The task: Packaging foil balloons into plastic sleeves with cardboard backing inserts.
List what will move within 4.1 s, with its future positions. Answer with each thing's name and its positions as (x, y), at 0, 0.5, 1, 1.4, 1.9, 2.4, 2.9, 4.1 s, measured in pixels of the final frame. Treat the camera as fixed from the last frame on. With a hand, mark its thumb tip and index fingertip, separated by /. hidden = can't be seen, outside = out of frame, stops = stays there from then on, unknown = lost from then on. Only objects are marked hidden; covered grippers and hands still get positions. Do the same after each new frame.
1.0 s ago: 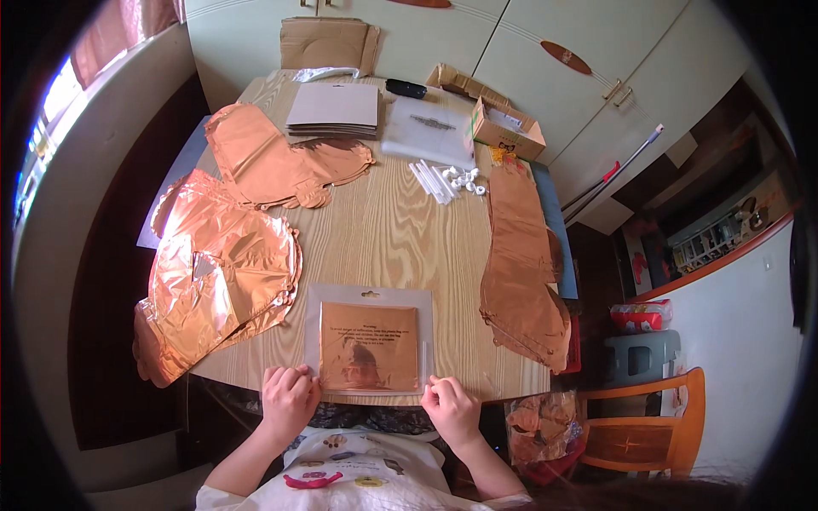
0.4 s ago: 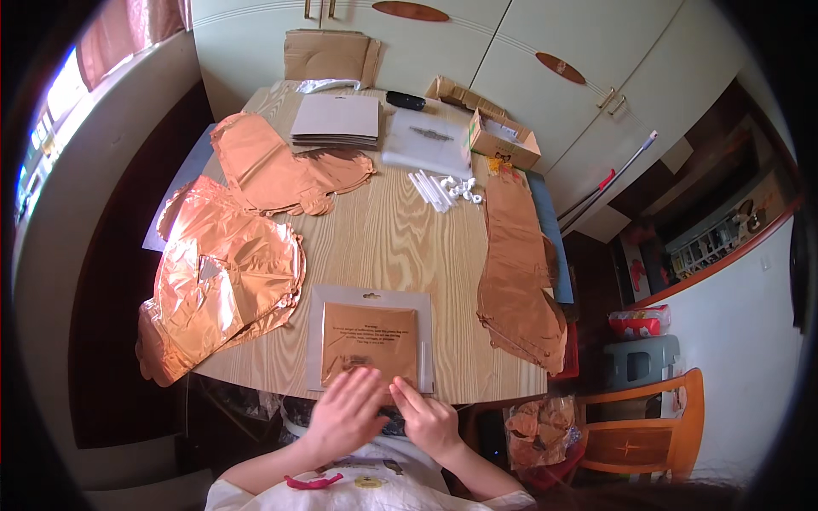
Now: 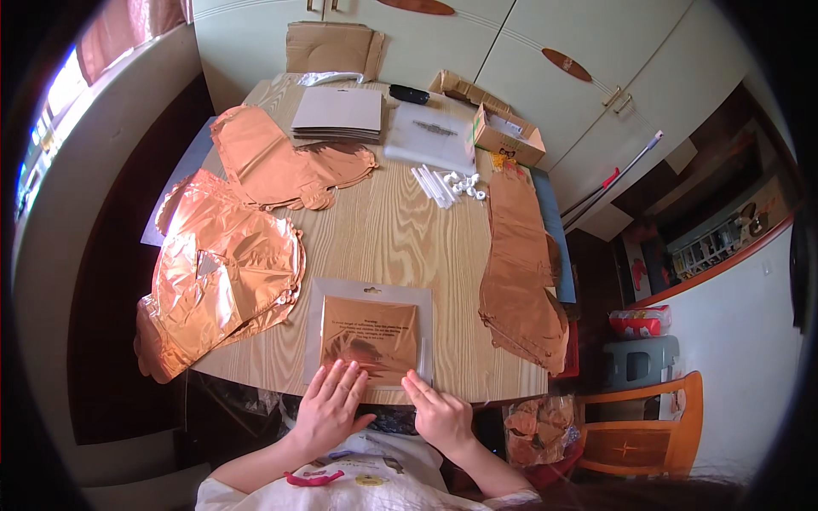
copper foil balloon packaged in a plastic sleeve: (369, 336) (368, 334) (374, 332) (372, 330) (370, 324) (374, 316) (398, 356) hidden
left hand: (370, 417)/(362, 373) (353, 406)/(340, 364) (374, 337)/(362, 296) (378, 336)/(353, 290) (321, 291)/(314, 271) (317, 311)/(317, 293) (342, 340)/(345, 336) (425, 451)/(444, 434)
right hand: (421, 397)/(406, 381) (427, 389)/(411, 376) (388, 337)/(389, 305) (388, 332)/(390, 299) (418, 315)/(422, 291) (490, 326)/(480, 286) (456, 368)/(458, 343) (529, 353)/(537, 343)

